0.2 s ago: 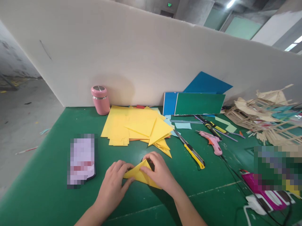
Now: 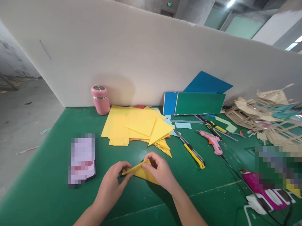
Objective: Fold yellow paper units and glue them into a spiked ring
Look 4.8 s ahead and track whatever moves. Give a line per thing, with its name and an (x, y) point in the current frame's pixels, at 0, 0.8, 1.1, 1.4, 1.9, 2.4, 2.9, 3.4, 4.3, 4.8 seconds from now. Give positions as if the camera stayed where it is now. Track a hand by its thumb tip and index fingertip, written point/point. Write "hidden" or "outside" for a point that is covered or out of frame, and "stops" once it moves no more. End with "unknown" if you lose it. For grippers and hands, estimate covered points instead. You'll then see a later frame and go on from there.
folded yellow paper triangle: (141, 171) (143, 169) (146, 166) (140, 172) (137, 164) (136, 163) (137, 166) (139, 169) stops
left hand: (130, 171)/(131, 169) (130, 168)/(127, 167) (126, 164)/(129, 159) (132, 172)/(131, 172) (128, 170)/(134, 167) (131, 169)/(134, 173) (128, 169)/(132, 170) (129, 172)/(137, 168) (130, 169)/(134, 173) (129, 171)/(137, 171)
right hand: (144, 164)/(145, 163) (144, 160)/(146, 158) (147, 158)/(149, 154) (143, 165)/(142, 155) (148, 165)/(144, 163) (142, 168)/(144, 173) (146, 164)/(143, 156) (146, 166)/(140, 160) (148, 168)/(142, 173) (145, 173)/(140, 178)

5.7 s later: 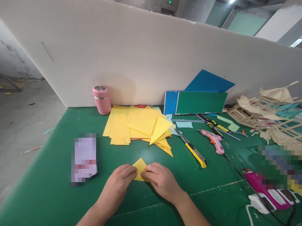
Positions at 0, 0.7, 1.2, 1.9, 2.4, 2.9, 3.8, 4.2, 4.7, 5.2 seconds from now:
folded yellow paper triangle: (140, 169) (139, 167) (138, 171) (140, 171) (139, 171) (139, 169) (166, 155) (167, 144) (165, 145) (163, 144)
creased yellow paper square: (161, 128) (161, 128) (161, 128) (161, 128) (161, 128) (161, 128) (161, 128) (161, 128) (156, 125) (155, 126)
left hand: (129, 174)/(141, 176) (128, 174)/(134, 179) (126, 172)/(134, 174) (126, 173)/(135, 172) (129, 173)/(136, 174) (133, 170)/(137, 174) (171, 147)/(173, 148) (161, 146)/(168, 143) (148, 142)/(154, 136) (150, 143)/(156, 135)
right hand: (145, 174)/(140, 177) (145, 175)/(131, 167) (147, 173)/(136, 164) (149, 170)/(140, 173) (150, 182)/(139, 172) (146, 186)/(135, 175) (168, 160)/(160, 158) (168, 148)/(169, 148) (167, 151)/(171, 148) (154, 157)/(150, 153)

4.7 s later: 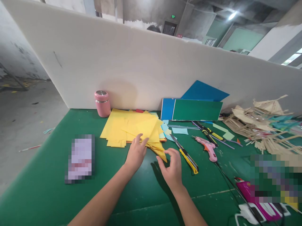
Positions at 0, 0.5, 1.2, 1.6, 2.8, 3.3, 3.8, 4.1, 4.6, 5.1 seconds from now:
creased yellow paper square: (149, 130) (148, 131) (148, 131) (153, 150) (131, 166) (128, 169) (129, 171) (133, 164) (132, 171) (135, 168)
left hand: (143, 146)/(149, 140) (145, 147)/(151, 140) (148, 144)/(147, 145) (130, 154)/(127, 157) (128, 165)/(127, 160) (127, 169)/(126, 161) (131, 175)/(132, 167) (129, 171)/(133, 166) (133, 170)/(131, 172) (136, 171)/(135, 170)
right hand: (160, 155)/(163, 152) (146, 160)/(143, 156) (148, 160)/(144, 157) (149, 157)/(147, 158) (144, 163)/(142, 163) (144, 172)/(138, 162) (139, 176)/(136, 177) (143, 167)/(139, 165) (145, 166)/(145, 155) (136, 169)/(134, 166)

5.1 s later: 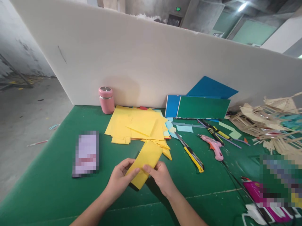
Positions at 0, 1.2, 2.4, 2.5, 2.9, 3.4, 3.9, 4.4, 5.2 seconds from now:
creased yellow paper square: (144, 164) (145, 164) (142, 177) (142, 178) (143, 179) (143, 178) (137, 164) stops
left hand: (142, 167)/(140, 166) (139, 165)/(140, 168) (140, 179)/(145, 163) (140, 180)/(146, 163) (141, 180)/(147, 161) (143, 178)/(145, 159) (137, 167)/(135, 149) (134, 170)/(136, 153) (136, 173)/(134, 148)
right hand: (142, 165)/(140, 162) (142, 166)/(139, 162) (148, 160)/(144, 159) (148, 160)/(143, 160) (148, 160)/(143, 161) (147, 160)/(143, 163) (142, 165)/(150, 175) (143, 165)/(153, 179) (143, 168)/(155, 179)

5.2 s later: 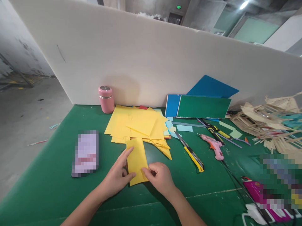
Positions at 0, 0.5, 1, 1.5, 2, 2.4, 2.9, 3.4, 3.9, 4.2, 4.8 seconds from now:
creased yellow paper square: (137, 161) (136, 168) (136, 168) (136, 168) (136, 167) (135, 165) (136, 163) (137, 158) (135, 177) (137, 177) (139, 176)
left hand: (135, 172)/(134, 148) (128, 180)/(133, 154) (129, 181)/(136, 156) (127, 181)/(136, 160) (128, 181)/(134, 156) (130, 177)/(134, 154) (135, 173)/(134, 148) (133, 170)/(141, 159) (135, 163)/(135, 154) (136, 163)/(138, 161) (138, 165)/(139, 158)
right hand: (143, 167)/(155, 179) (140, 170)/(146, 175) (142, 154)/(145, 158) (143, 146)/(145, 149) (143, 160)/(147, 163) (141, 186)/(146, 179) (146, 161)/(137, 157) (143, 159)/(147, 167) (141, 169)/(150, 175) (142, 166)/(150, 173) (142, 166)/(150, 172)

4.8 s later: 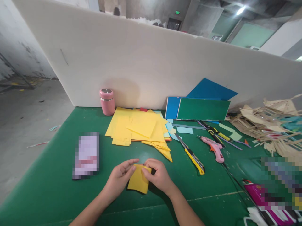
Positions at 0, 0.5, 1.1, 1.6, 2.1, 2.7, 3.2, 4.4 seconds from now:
creased yellow paper square: (140, 178) (140, 178) (138, 175) (138, 173) (136, 174) (137, 178) (130, 177) (138, 167)
left hand: (139, 167)/(140, 161) (140, 167)/(140, 163) (136, 164)/(138, 162) (134, 162)/(136, 161) (132, 161)/(133, 161) (137, 165)/(135, 163) (133, 161)/(129, 166) (137, 165)/(133, 155)
right hand: (143, 168)/(151, 175) (143, 168)/(151, 174) (143, 166)/(145, 162) (144, 161)/(147, 167) (143, 160)/(146, 167) (140, 164)/(143, 170) (138, 168)/(141, 176) (149, 159)/(148, 166)

